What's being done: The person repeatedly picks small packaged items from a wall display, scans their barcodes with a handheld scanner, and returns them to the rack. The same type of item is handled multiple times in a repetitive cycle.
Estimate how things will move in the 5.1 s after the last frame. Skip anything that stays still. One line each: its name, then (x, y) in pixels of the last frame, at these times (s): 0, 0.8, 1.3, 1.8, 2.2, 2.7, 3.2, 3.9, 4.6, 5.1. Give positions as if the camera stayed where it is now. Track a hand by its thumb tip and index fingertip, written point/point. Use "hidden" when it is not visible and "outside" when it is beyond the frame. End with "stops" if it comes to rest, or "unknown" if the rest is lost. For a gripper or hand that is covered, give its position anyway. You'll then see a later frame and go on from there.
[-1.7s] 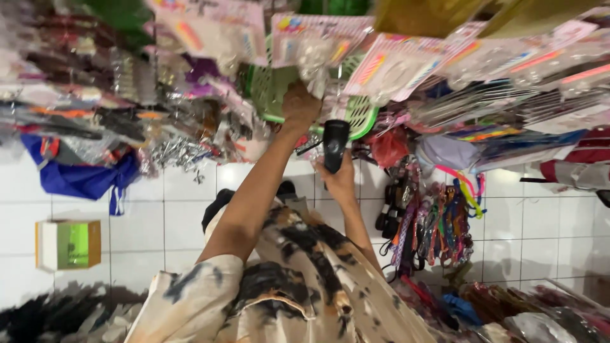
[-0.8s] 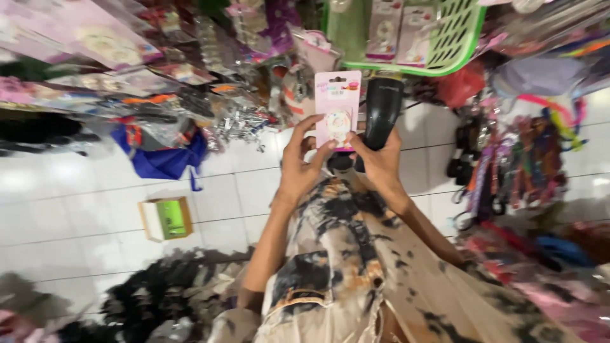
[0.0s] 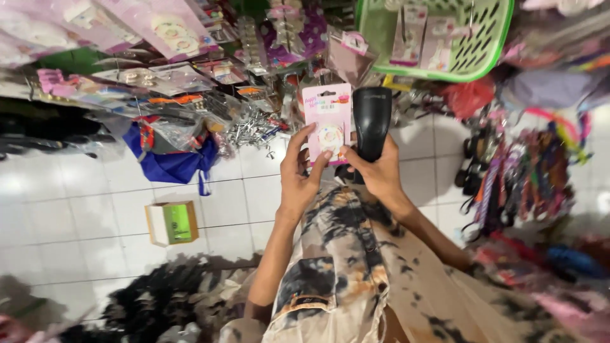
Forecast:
black handheld barcode scanner: (370, 129) (377, 154) (350, 170) (353, 181) (356, 184) (355, 185) (356, 183) (357, 86) (365, 16) outside
pink number candle pack: (328, 124) (317, 107) (314, 102) (314, 99) (311, 98) (311, 97) (312, 98) (295, 84) outside outside
left hand: (328, 154)/(313, 126) (324, 139)/(304, 110) (320, 142)/(303, 111) (318, 138)/(302, 108) (318, 133)/(299, 104) (317, 133)/(299, 104) (317, 136)/(300, 106) (295, 116)/(273, 87) (282, 32)/outside (284, 2)/outside
right hand: (343, 148)/(355, 134) (379, 160)/(365, 159) (352, 178)/(334, 174) (351, 193)/(338, 191) (356, 193)/(343, 193) (356, 195)/(343, 196) (357, 192)/(345, 194) (313, 118)/(330, 90) (306, 34)/(335, 8) outside

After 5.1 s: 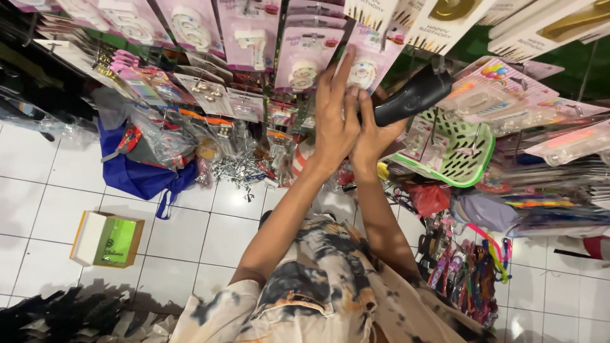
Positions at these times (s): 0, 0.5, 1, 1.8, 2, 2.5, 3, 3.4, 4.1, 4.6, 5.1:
black handheld barcode scanner: (408, 99) (400, 82) (399, 77) (441, 209) (459, 210) (474, 211) (476, 214) (469, 226) (429, 236) (412, 235) (406, 228)
pink number candle pack: (369, 59) (365, 43) hidden hidden hidden hidden hidden hidden hidden hidden hidden
pink number candle pack: (417, 137) (417, 137) (417, 137) (417, 137) (417, 137) (419, 162) (442, 169) (450, 214) (403, 227) (377, 216) (374, 214)
left hand: (350, 93)/(350, 52) (351, 66)/(348, 26) (356, 74)/(334, 42) (412, 183)/(415, 177) (427, 180)/(427, 167) (414, 168)/(404, 158) (431, 170)/(425, 156) (441, 228)/(445, 207) (402, 251)/(409, 232) (376, 245)/(379, 223) (375, 244)/(378, 223)
right hand: (362, 93)/(396, 82) (364, 70)/(383, 70) (357, 75)/(367, 68) (418, 221)/(426, 207) (439, 211)/(447, 208) (456, 215)/(460, 210) (461, 217)/(460, 212) (453, 224)/(454, 216) (409, 243)/(413, 230) (390, 249)/(393, 234) (383, 244)/(390, 233)

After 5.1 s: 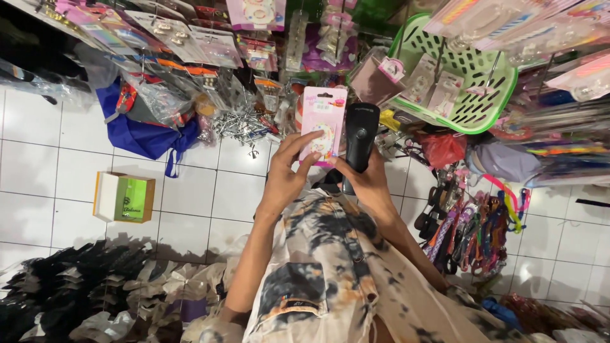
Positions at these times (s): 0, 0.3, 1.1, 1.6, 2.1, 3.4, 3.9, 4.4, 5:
black handheld barcode scanner: (358, 143) (357, 154) (341, 188) (341, 187) (344, 183) stops
pink number candle pack: (321, 127) (313, 116) (316, 107) (313, 104) (315, 98) stops
left hand: (319, 156)/(320, 133) (313, 148)/(314, 125) (312, 143)/(315, 120) (310, 143)/(314, 119) (311, 139)/(315, 116) stops
right hand: (332, 160)/(343, 150) (347, 164)/(346, 154) (344, 199)/(325, 189) (343, 201)/(324, 189) (346, 199)/(327, 185) (341, 196)/(324, 181) stops

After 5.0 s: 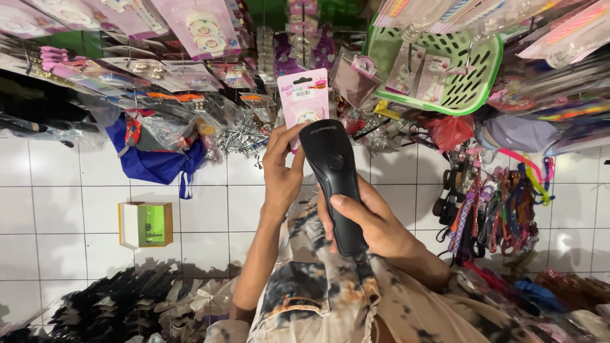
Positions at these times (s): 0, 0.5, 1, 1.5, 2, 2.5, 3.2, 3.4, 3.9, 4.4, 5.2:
black handheld barcode scanner: (337, 185) (338, 186) (362, 140) (354, 94) (366, 65) (370, 31) (373, 14) (367, 31) (404, 129) (461, 140) (460, 136)
pink number candle pack: (304, 107) (304, 108) (296, 117) (294, 71) (303, 26) outside outside outside hidden hidden hidden
left hand: (307, 146)/(306, 124) (306, 146)/(306, 125) (303, 148)/(297, 136) (294, 112)/(274, 82) (296, 80)/(280, 44) (297, 39)/outside (305, 23)/outside (319, 43)/(284, 3) (359, 109)/(358, 98) (431, 123)/(432, 109) (404, 104)/(397, 93)
right hand: (335, 197)/(319, 187) (336, 200)/(320, 189) (327, 181)/(333, 174) (313, 111)/(327, 94) (316, 76)/(332, 59) (320, 38)/(338, 25) (324, 23)/(341, 14) (323, 44)/(337, 36) (376, 143)/(396, 129) (435, 144)/(449, 138) (440, 148)/(450, 133)

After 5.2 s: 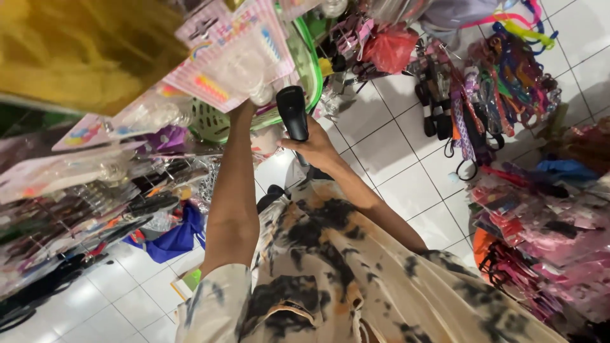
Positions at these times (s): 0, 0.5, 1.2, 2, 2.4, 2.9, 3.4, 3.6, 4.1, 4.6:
black handheld barcode scanner: (295, 117) (296, 118) (300, 171) (214, 239) (197, 248) (207, 290) (185, 324) (184, 324) outside outside
pink number candle pack: hidden hidden (263, 173) (195, 249) (182, 258) (159, 250) (158, 242) (160, 240) (158, 235) (156, 236)
left hand: (264, 89)/(254, 80) (248, 86)/(240, 84) (265, 201)/(248, 174) (193, 290)/(166, 273) (179, 302)/(163, 291) (168, 287)/(149, 277) (170, 279)/(153, 270) (172, 278)/(155, 270) (168, 276)/(151, 270) (167, 277)/(150, 270)
right hand: (278, 144)/(287, 117) (281, 142)/(289, 126) (277, 191)/(283, 176) (205, 266)/(206, 243) (193, 275)/(192, 254) (206, 305)/(199, 281) outside/(180, 318) outside/(179, 319) outside/(168, 341) outside

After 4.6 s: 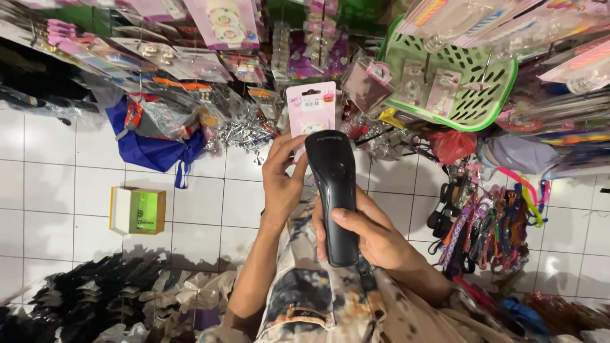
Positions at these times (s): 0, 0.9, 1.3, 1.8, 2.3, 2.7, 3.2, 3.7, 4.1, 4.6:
black handheld barcode scanner: (335, 195) (335, 208) (336, 204) (341, 197) (372, 136) (385, 90) (407, 67) (405, 48) (402, 37) (396, 48)
pink number candle pack: (312, 118) (314, 119) (312, 120) (312, 121) (301, 115) (319, 66) (340, 24) outside outside outside
left hand: (309, 153)/(309, 136) (308, 154)/(311, 140) (307, 155)/(309, 140) (310, 156)/(312, 145) (303, 147)/(300, 130) (310, 107)/(308, 78) (328, 72)/(324, 30) (325, 55)/outside (331, 43)/outside (339, 57)/(316, 9)
right hand: (339, 212)/(319, 194) (338, 226)/(317, 203) (339, 222)/(318, 204) (343, 213)/(323, 197) (333, 151)/(342, 148) (335, 107)/(350, 90) (349, 73)/(378, 55) (349, 49)/(379, 33) (348, 34)/(376, 22) (346, 54)/(371, 46)

